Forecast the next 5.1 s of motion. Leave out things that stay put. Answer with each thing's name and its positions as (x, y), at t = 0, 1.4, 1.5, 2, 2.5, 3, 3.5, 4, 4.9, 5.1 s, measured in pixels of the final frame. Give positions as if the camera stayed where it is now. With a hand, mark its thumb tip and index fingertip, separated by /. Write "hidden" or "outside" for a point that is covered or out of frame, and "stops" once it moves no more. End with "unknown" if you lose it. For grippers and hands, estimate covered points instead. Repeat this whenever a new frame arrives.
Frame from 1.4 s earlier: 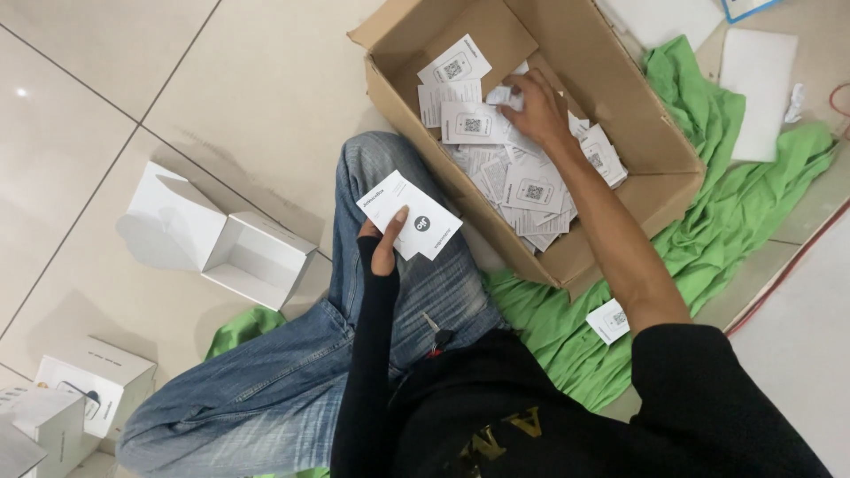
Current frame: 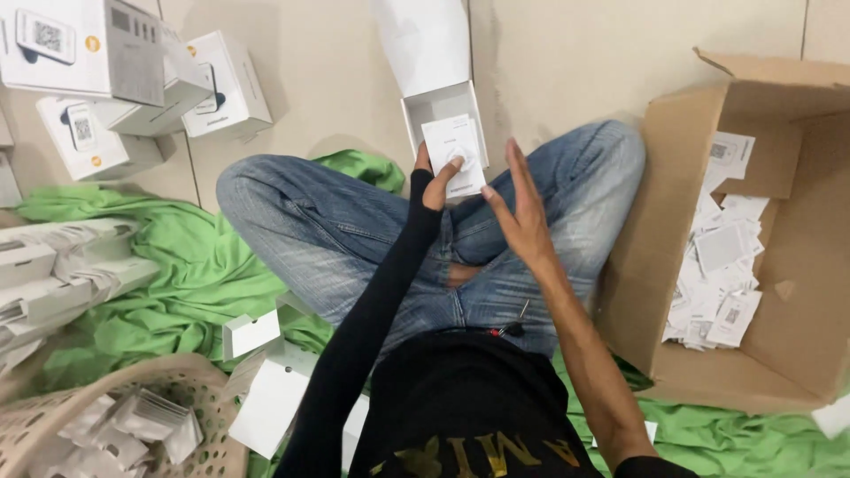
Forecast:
bunch of white printed cards: (453, 155) (413, 125) (413, 125) (413, 125) (413, 125) (413, 125) hidden hidden hidden hidden
white cardboard insert with slot: hidden hidden hidden hidden (96, 311) (343, 256) (408, 129) (419, 126) (401, 107) (401, 107)
folded white cardboard insert with round hole: (252, 332) (252, 332) (252, 332) (252, 332) (252, 332) (252, 332) (252, 332) (252, 332) (220, 310) (205, 305)
left hand: (457, 159)/(444, 136) (178, 308)/(141, 296) (166, 288)/(123, 280) (170, 280)/(127, 274) (93, 298)/(73, 302) (308, 249)/(292, 195) (384, 120)/(380, 94) (396, 111)/(394, 92) (196, 310)/(212, 300) (178, 304)/(192, 303)
right hand: (487, 189)/(511, 143) (232, 327)/(222, 319) (235, 326)/(227, 321) (235, 326)/(228, 322) (202, 313)/(185, 312) (368, 224)/(368, 214) (437, 112)/(425, 81) (440, 100)/(431, 95) (241, 311)/(232, 301) (221, 306)/(209, 305)

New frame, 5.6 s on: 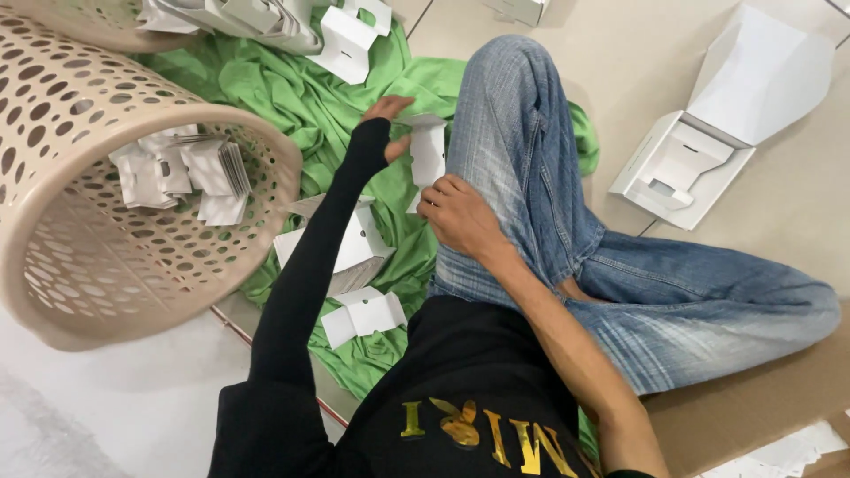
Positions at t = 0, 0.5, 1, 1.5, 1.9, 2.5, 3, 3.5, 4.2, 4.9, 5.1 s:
folded white cardboard insert with round hole: (428, 154) (424, 120) (612, 261) (747, 192) (747, 181) (763, 169) (774, 175) (767, 174) stops
left hand: (412, 132)/(408, 98) (366, 119)/(385, 110) (554, 238)/(578, 208) (683, 197)/(718, 136) (677, 189)/(722, 134) (699, 185)/(747, 104) (715, 184)/(758, 119) (712, 179)/(757, 123) (716, 179)/(755, 126) (698, 189)/(743, 135) (702, 193)/(755, 128)
right hand: (430, 216)/(424, 211) (552, 181)/(549, 127) (629, 289)/(635, 227) (747, 238)/(806, 180) (748, 222)/(807, 171) (755, 211)/(815, 159) (774, 218)/(838, 169) (759, 211)/(821, 165) (762, 214)/(809, 171) (760, 224)/(807, 182) (757, 224)/(815, 184)

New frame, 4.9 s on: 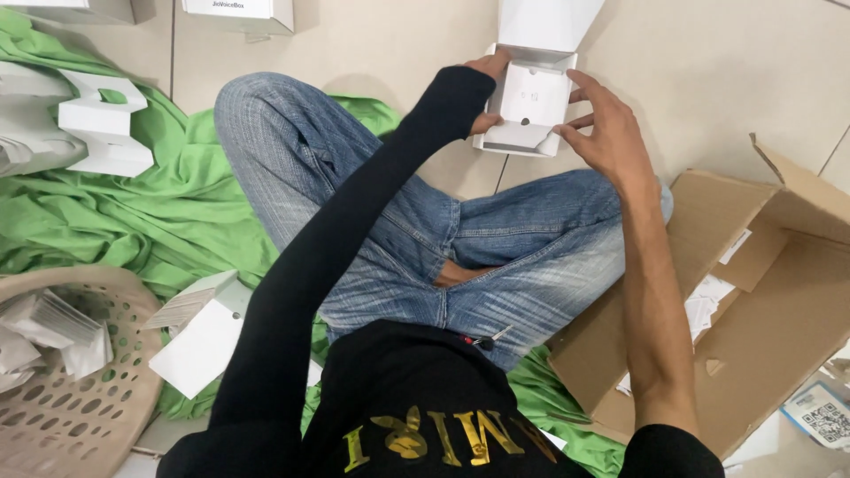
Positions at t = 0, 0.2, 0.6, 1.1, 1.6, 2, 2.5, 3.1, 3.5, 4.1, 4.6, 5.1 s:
white product box with flip lid: (526, 104) (526, 104) (523, 102) (518, 129) (523, 131) (524, 135) (537, 154) (517, 164) (525, 122) outside outside hidden
white product box with flip lid: hidden hidden outside outside outside outside outside outside outside outside outside (502, 141)
folded white cardboard insert with round hole: (534, 96) (531, 90) (526, 87) (518, 116) (524, 115) (517, 125) hidden hidden hidden hidden hidden hidden
left hand: (498, 118)/(503, 50) (504, 121)/(502, 42) (500, 126)/(486, 24) (483, 149)/(482, 47) (494, 137)/(488, 42) (520, 62)/(497, 4) (485, 141)/(498, 76) (495, 145)/(503, 84) (470, 110)/(510, 78) (457, 64)/outside outside (472, 117)/(470, 86)
right hand: (555, 132)/(570, 73) (556, 131)/(580, 69) (531, 133)/(571, 43) (511, 166)/(576, 74) (515, 156)/(582, 70) (580, 69)/(612, 29) (553, 143)/(567, 104) (522, 192)/(559, 113) (562, 136)/(567, 74) (492, 86)/(522, 21) (439, 158)/(445, 124) (536, 151)/(541, 128)

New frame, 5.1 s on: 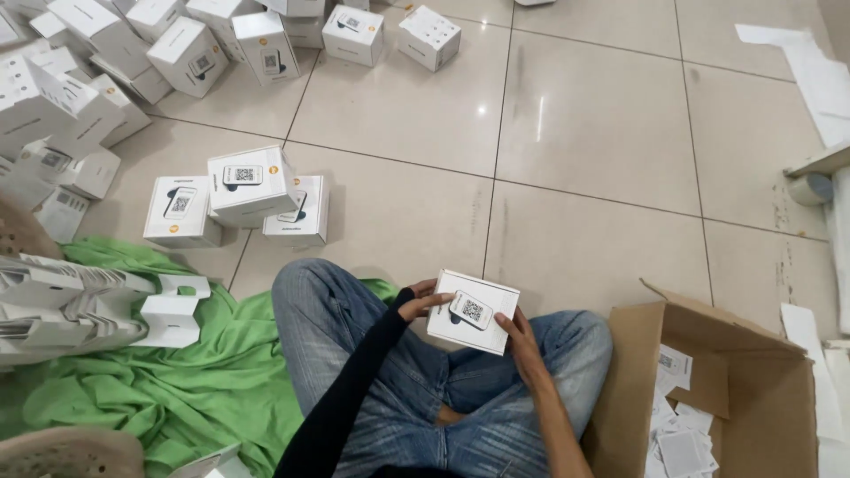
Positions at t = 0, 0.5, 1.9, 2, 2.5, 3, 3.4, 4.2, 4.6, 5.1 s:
white product box with flip lid: (473, 313) (465, 296) (428, 319) stops
bunch of white QR code cards: hidden hidden (623, 393) (633, 396) (678, 364) (674, 371) (674, 377) (555, 357) (461, 352) (439, 329)
left hand: (449, 297)/(446, 280) (456, 305)/(453, 290) (696, 416)/(748, 393) (703, 413)/(754, 388) (730, 387)/(730, 380) (729, 392)/(721, 386) (736, 397)/(726, 392) (612, 376)/(613, 355) (479, 355)/(478, 339) (433, 348)/(402, 308)
right hand: (499, 320)/(501, 306) (515, 295)/(519, 279) (667, 436)/(701, 414) (695, 431)/(704, 422) (713, 445)/(721, 431) outside outside/(721, 474) (705, 442)/(706, 431) (551, 369)/(560, 343) (443, 355)/(458, 328)

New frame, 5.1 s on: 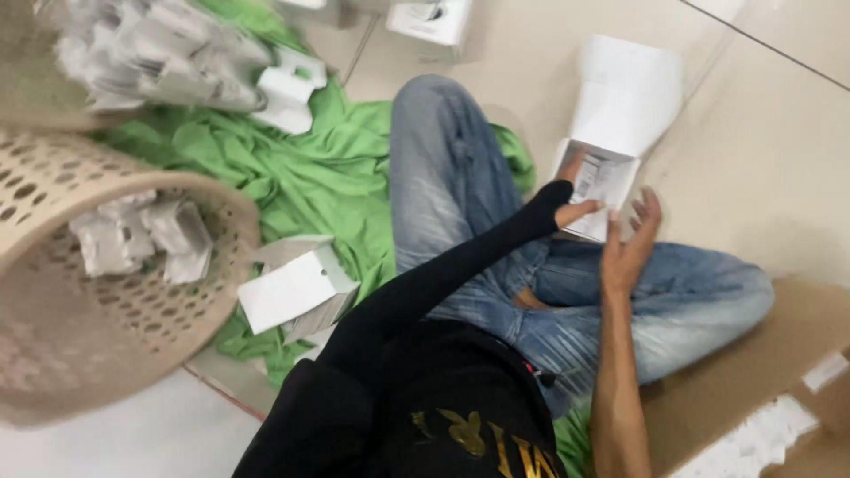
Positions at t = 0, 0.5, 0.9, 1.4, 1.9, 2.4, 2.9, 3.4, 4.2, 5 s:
white cardboard insert with slot: (290, 90) (271, 69) (338, 184) (589, 252) (590, 205) (577, 172) stops
folded white cardboard insert with round hole: hidden hidden hidden hidden hidden (289, 275) (310, 283) (313, 279) (538, 173) (608, 160)
left hand: (593, 204)/(580, 148) (275, 122)/(249, 72) (310, 148)/(331, 138) (583, 233)/(608, 206) (578, 171)/(585, 167) (341, 184)/(340, 176) (330, 256)/(331, 243) (316, 265)/(338, 235) (480, 188)/(496, 126) (570, 174)/(590, 122)
right hand: (612, 214)/(645, 191) (301, 141)/(283, 104) (331, 187)/(302, 127) (630, 236)/(636, 211) (629, 193)/(627, 183) (395, 216)/(387, 216) (339, 298)/(345, 276) (341, 295)/(345, 262) (575, 218)/(599, 142) (628, 200)/(654, 146)

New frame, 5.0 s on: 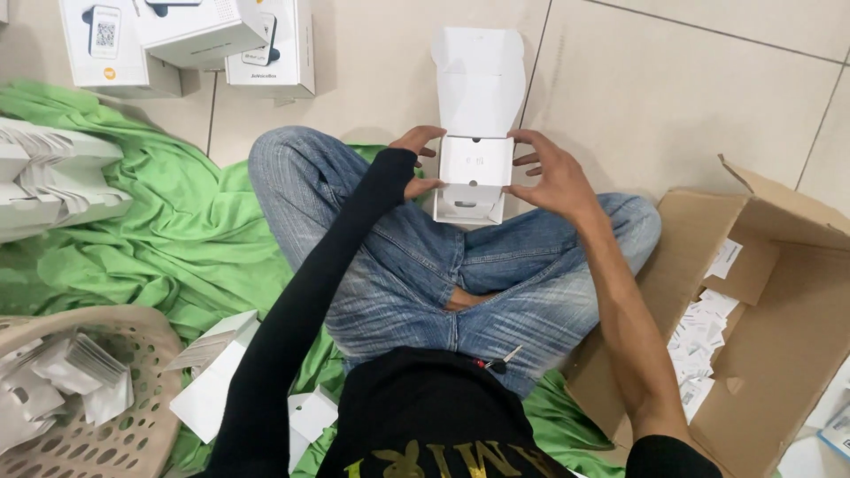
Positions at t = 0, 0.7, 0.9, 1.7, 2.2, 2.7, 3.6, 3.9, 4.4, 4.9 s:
white product box with flip lid: (471, 183) (480, 142) (484, 130) (508, 130) (516, 138) (515, 137) (530, 121) outside hidden hidden
white product box with flip lid: (199, 29) (199, 29) (199, 29) (199, 29) (199, 29) (199, 29) (199, 29) (199, 29) outside (513, 127)
folded white cardboard insert with round hole: (475, 162) (479, 136) (475, 139) hidden hidden hidden hidden hidden hidden hidden
left hand: (445, 188)/(445, 129) (467, 72)/(453, 31) (452, 130)/(451, 76) (433, 129)/(492, 93) (494, 194)/(496, 149) (473, 172)/(471, 145) (484, 204)/(490, 197) (460, 145)/(471, 69) (207, 24)/outside (465, 153)/(433, 131)
right hand: (507, 194)/(511, 135) (505, 70)/(546, 23) (510, 113)/(515, 83) (539, 164)/(539, 110) (525, 190)/(541, 159) (518, 193)/(533, 181) (508, 199)/(511, 166) (458, 164)/(470, 107) (364, 145)/(366, 121) (540, 144)/(537, 122)

